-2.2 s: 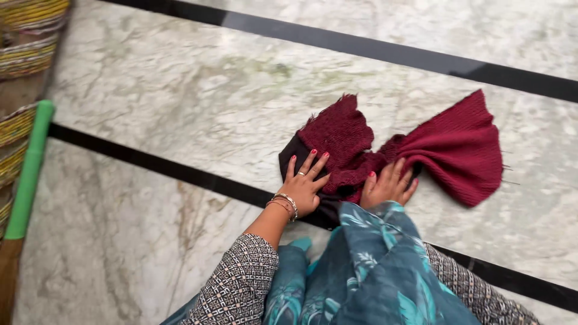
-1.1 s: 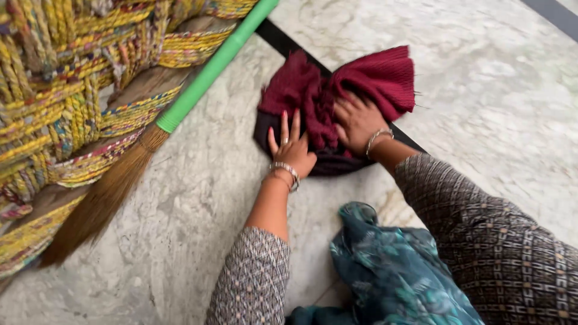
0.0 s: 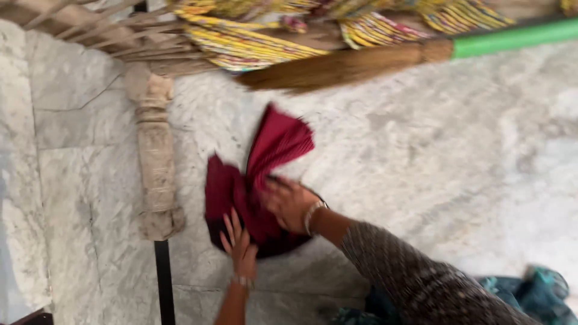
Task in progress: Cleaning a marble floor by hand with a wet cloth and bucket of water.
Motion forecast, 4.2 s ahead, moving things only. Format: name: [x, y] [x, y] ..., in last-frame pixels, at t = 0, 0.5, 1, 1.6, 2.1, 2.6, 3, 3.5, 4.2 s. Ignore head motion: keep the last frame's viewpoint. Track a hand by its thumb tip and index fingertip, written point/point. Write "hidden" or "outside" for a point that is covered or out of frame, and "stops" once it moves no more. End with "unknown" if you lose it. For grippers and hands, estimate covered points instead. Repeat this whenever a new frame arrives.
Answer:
maroon and black knit cloth: [255, 194] [230, 150] [251, 150] [298, 184] [570, 144] [538, 214] [517, 191] outside outside
left hand: [254, 235]/[250, 214] [240, 177]/[224, 173] [261, 179]/[243, 163] [324, 213]/[300, 198] [546, 195]/[535, 159] [503, 231]/[507, 199] [490, 217]/[486, 184] outside outside
right hand: [278, 216]/[265, 194] [252, 174]/[242, 157] [279, 181]/[269, 159] [339, 211]/[325, 188] [562, 206]/outside [502, 247]/[531, 236] [496, 234]/[516, 210] outside outside

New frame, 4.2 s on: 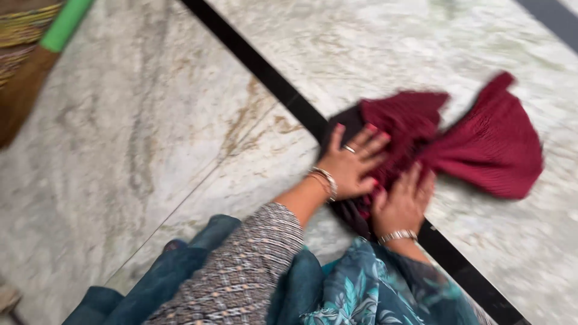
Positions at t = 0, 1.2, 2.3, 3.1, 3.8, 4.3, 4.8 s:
maroon and black knit cloth: [423, 149] [178, 202] [77, 275] [331, 243] [141, 283] [238, 243] [250, 248]
left hand: [372, 186]/[381, 158] [177, 238]/[175, 218] [78, 289]/[76, 291] [289, 284]/[300, 254] [166, 324]/[161, 303] [237, 290]/[230, 267] [225, 302]/[225, 271]
right hand: [382, 193]/[404, 175] [209, 224]/[191, 200] [79, 266]/[67, 246] [349, 245]/[379, 233] [162, 307]/[142, 286] [281, 265]/[299, 238] [262, 246]/[277, 220]

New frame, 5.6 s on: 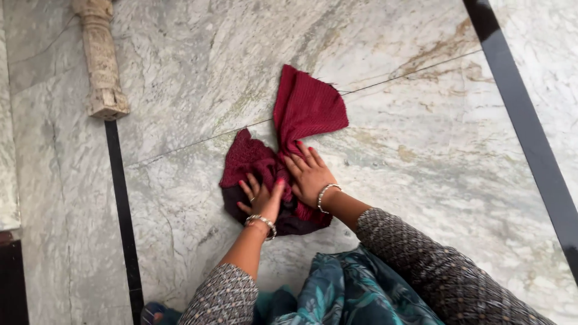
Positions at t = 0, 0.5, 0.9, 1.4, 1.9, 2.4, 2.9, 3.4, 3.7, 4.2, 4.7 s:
maroon and black knit cloth: [275, 161] [278, 160] [171, 176] [86, 159] [65, 123] [59, 96] [52, 48] [45, 16] [39, 41] [49, 132] [46, 132]
left hand: [283, 184]/[263, 179] [282, 195]/[270, 171] [172, 207]/[167, 185] [84, 182]/[77, 163] [64, 138]/[58, 123] [56, 110]/[50, 93] [47, 60]/[46, 47] [33, 20]/[32, 13] [36, 52]/[32, 44] [53, 153]/[56, 156] [52, 148]/[51, 150]
right hand: [293, 186]/[286, 156] [287, 192]/[279, 165] [181, 210]/[172, 180] [99, 181]/[91, 157] [75, 135]/[67, 113] [68, 109]/[61, 87] [61, 60]/[55, 37] [50, 23]/[43, 2] [52, 55]/[41, 33] [59, 150]/[50, 131] [52, 146]/[46, 131]

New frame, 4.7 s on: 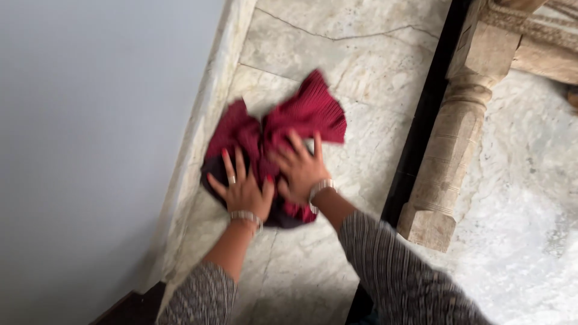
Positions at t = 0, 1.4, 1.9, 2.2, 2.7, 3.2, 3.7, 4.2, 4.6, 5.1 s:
maroon and black knit cloth: [269, 149] [332, 216] [327, 216] [329, 216] [289, 274] [341, 294] outside outside outside outside
left hand: [270, 180]/[253, 167] [311, 259]/[313, 225] [307, 254]/[311, 221] [312, 249]/[312, 217] [277, 287]/[251, 261] [344, 319]/[314, 287] outside outside outside outside
right hand: [280, 185]/[274, 151] [320, 252]/[336, 216] [319, 247]/[334, 213] [325, 243]/[338, 211] [305, 310]/[306, 277] outside/[361, 308] outside outside outside outside

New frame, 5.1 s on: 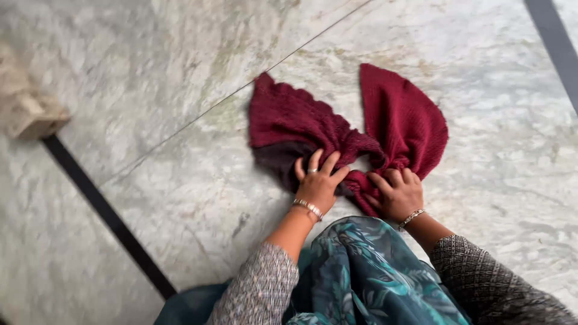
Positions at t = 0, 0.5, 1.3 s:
maroon and black knit cloth: [352, 143] [312, 148] outside
left hand: [339, 190]/[350, 170] [304, 171]/[290, 155] outside
right hand: [368, 195]/[371, 175] [312, 180]/[311, 156] outside

